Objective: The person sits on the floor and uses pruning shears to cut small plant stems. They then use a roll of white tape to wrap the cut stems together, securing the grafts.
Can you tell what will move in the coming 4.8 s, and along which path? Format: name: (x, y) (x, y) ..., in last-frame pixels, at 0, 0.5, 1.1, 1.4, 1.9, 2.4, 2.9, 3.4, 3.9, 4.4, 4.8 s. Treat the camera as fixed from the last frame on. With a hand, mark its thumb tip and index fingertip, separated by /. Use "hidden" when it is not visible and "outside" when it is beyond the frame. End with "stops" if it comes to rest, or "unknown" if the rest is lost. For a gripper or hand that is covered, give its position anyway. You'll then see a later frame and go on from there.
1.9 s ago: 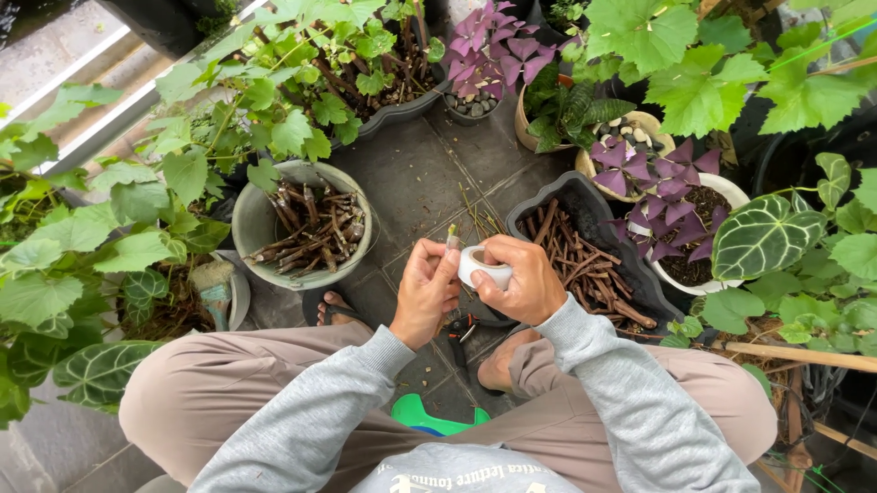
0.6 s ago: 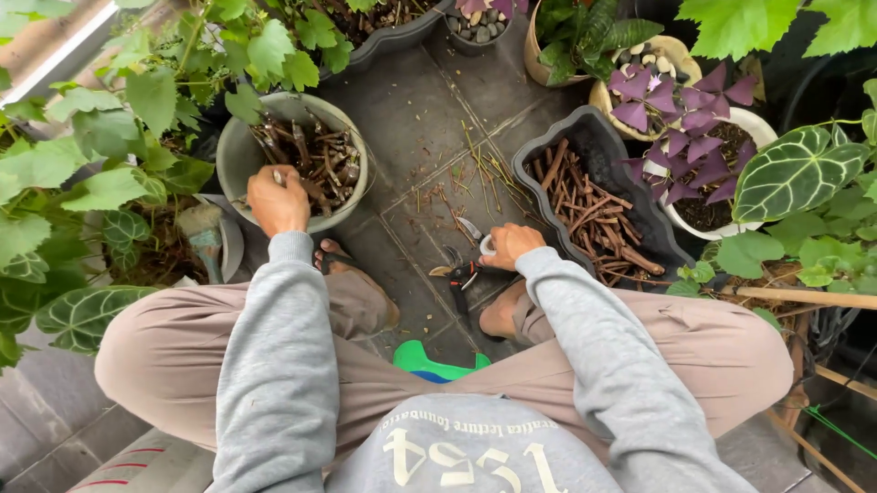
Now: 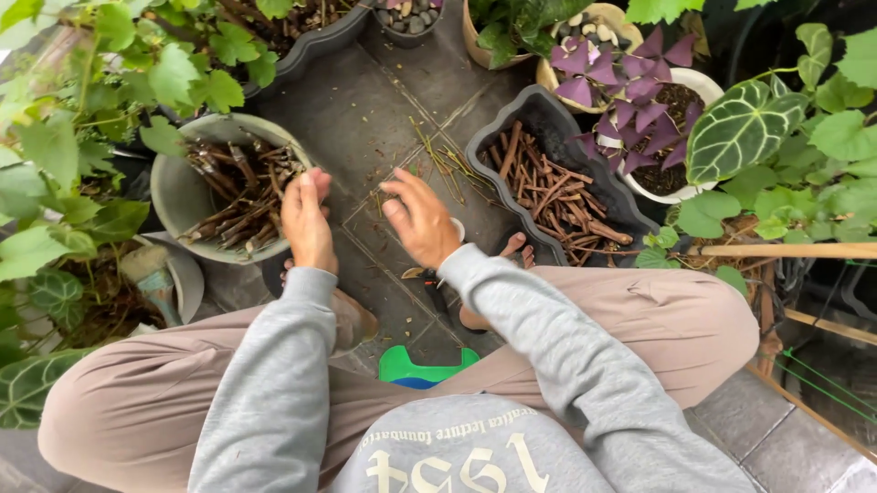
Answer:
bare brown stem cutting: hidden hidden hidden hidden (581, 216) (569, 186) (453, 205) (376, 186) (353, 181) (335, 168) (362, 171)
black and orange pruning shears: (432, 279) (432, 279) (432, 279) (432, 279) (432, 279) (432, 279) (432, 279) (430, 279) (429, 282) (422, 243) (422, 237)
left hand: (304, 180)/(319, 172) (478, 232)/(484, 182) (367, 275)/(367, 226) (373, 277)/(373, 229) (380, 276)/(379, 230) (379, 275)/(379, 233) (428, 240)/(426, 217) (394, 211)/(395, 196) (368, 187)/(372, 172) (351, 181)/(351, 167) (375, 192)/(371, 178)
right hand: (389, 205)/(384, 185) (435, 170)/(399, 177) (605, 195)/(600, 196) (592, 242)/(578, 225) (578, 225)/(582, 231) (582, 164)/(572, 176) (471, 171)/(457, 187) (432, 290)/(450, 257) (437, 308)/(438, 253) (455, 269)/(440, 239) (455, 256)/(447, 233)

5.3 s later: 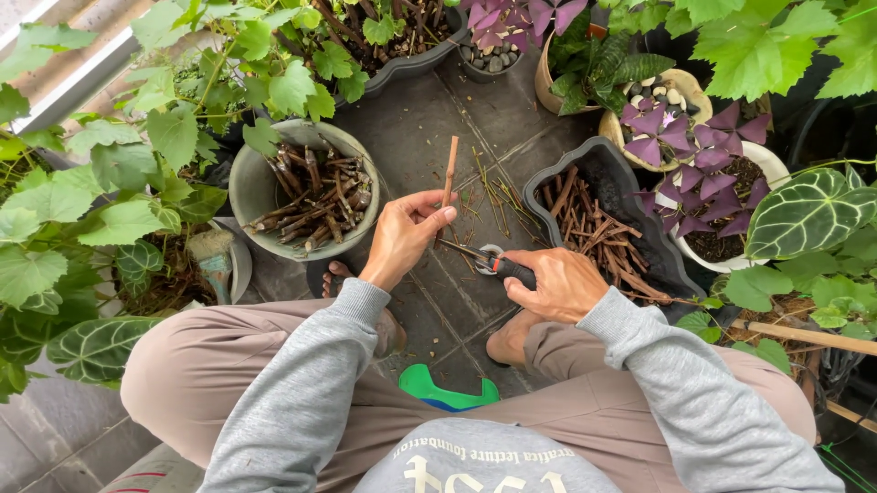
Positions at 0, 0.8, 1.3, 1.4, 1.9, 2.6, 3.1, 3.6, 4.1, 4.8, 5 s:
bare brown stem cutting: (447, 189) (452, 196) (445, 187) (442, 182) (433, 190) (442, 203) (452, 229) (482, 260) stops
black and orange pruning shears: (493, 262) (493, 268) (489, 267) (485, 268) (473, 296) (463, 314) stops
small black-handled knife: (496, 259) (496, 259) (496, 259) (496, 259) (496, 259) (496, 259) (483, 249) (535, 220) (508, 224) (520, 201) (519, 229)
left hand: (455, 214)/(450, 199) (458, 221)/(452, 210) (452, 213)/(451, 203) (449, 207)/(450, 198) (428, 189)/(446, 183) (445, 193)/(444, 190) (457, 212)/(451, 190) (495, 247)/(485, 226) (493, 247)/(486, 228) stops
right hand: (510, 286)/(507, 258) (498, 287)/(517, 272) (485, 282)/(517, 277) (485, 284)/(510, 274) (477, 319)/(496, 290) (498, 283)/(505, 264) (489, 256)/(486, 249) (525, 227)/(506, 195) (511, 240)/(502, 201) (525, 213)/(506, 195) (510, 238)/(500, 197)

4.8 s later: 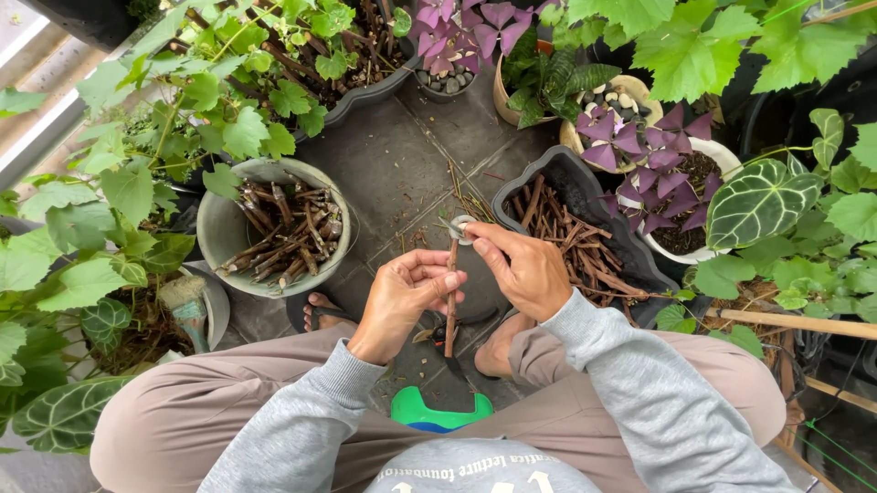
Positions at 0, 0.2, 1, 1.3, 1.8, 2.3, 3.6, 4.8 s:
small black-handled knife: (466, 236) (465, 266) (480, 240) (479, 262) (476, 267) (479, 247) (496, 248) (488, 246)
right hand: (483, 240)/(463, 223) (470, 266)/(456, 227) (487, 244)/(467, 223) (475, 262)/(457, 231) (477, 267)/(460, 229) (484, 251)/(463, 230) (478, 260)/(463, 224) (483, 248)/(461, 228)

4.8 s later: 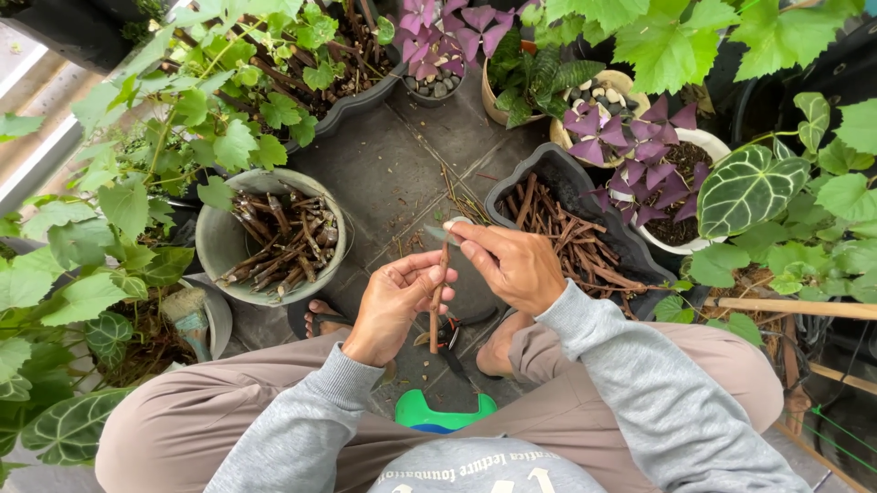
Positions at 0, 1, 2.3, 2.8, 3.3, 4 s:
small black-handled knife: (454, 238) (454, 242) (452, 261) (452, 259) (454, 235) (452, 264)
right hand: (470, 246)/(448, 227) (475, 247)/(451, 228) (465, 264)/(445, 232) (466, 260)/(444, 229) (473, 241)/(451, 223) (466, 265)/(446, 230)

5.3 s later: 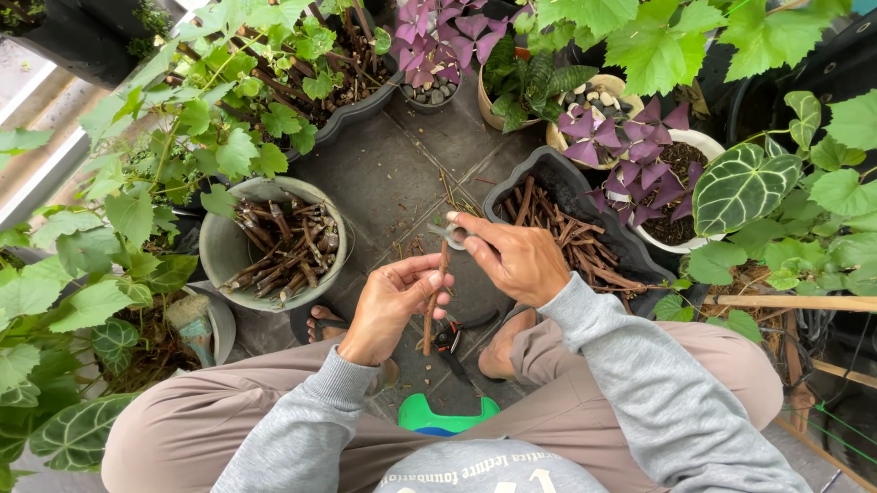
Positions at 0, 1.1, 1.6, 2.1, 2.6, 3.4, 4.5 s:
small black-handled knife: (454, 236) (452, 244) (453, 257) (456, 239) (458, 236) (450, 261) (448, 260)
left hand: (441, 275)/(444, 257) (442, 276)/(443, 259) (432, 265)/(442, 251) (436, 269)/(449, 251) (428, 262)/(442, 252) stops
right hand: (475, 243)/(456, 220) (469, 249)/(448, 230) (457, 258)/(440, 219) (472, 245)/(448, 228) (474, 244)/(451, 225) (458, 264)/(437, 226) (456, 263)/(438, 228)

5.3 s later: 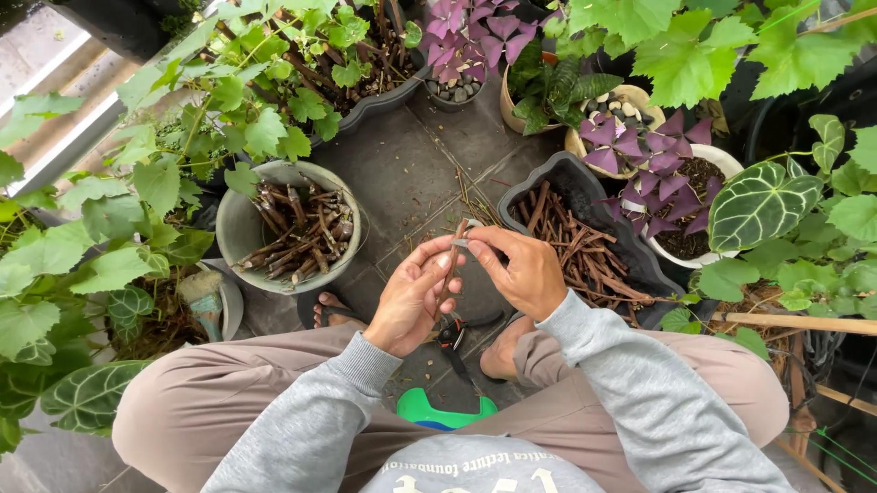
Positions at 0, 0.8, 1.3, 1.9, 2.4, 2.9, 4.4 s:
bare brown stem cutting: (448, 274) (459, 261) (463, 258) (462, 256) (463, 249) (454, 245) (452, 250)
left hand: (445, 258)/(452, 237) (456, 263)/(461, 232) (457, 267)/(458, 236) (455, 266)/(460, 231) (461, 275)/(460, 233) (458, 268)/(453, 224) (446, 256)/(453, 223)
right hand: (478, 241)/(466, 236) (488, 237)/(476, 231) (488, 238)/(480, 233) (476, 255)/(466, 252) (489, 238)/(477, 235) (472, 262)/(464, 258) (470, 260)/(463, 257)

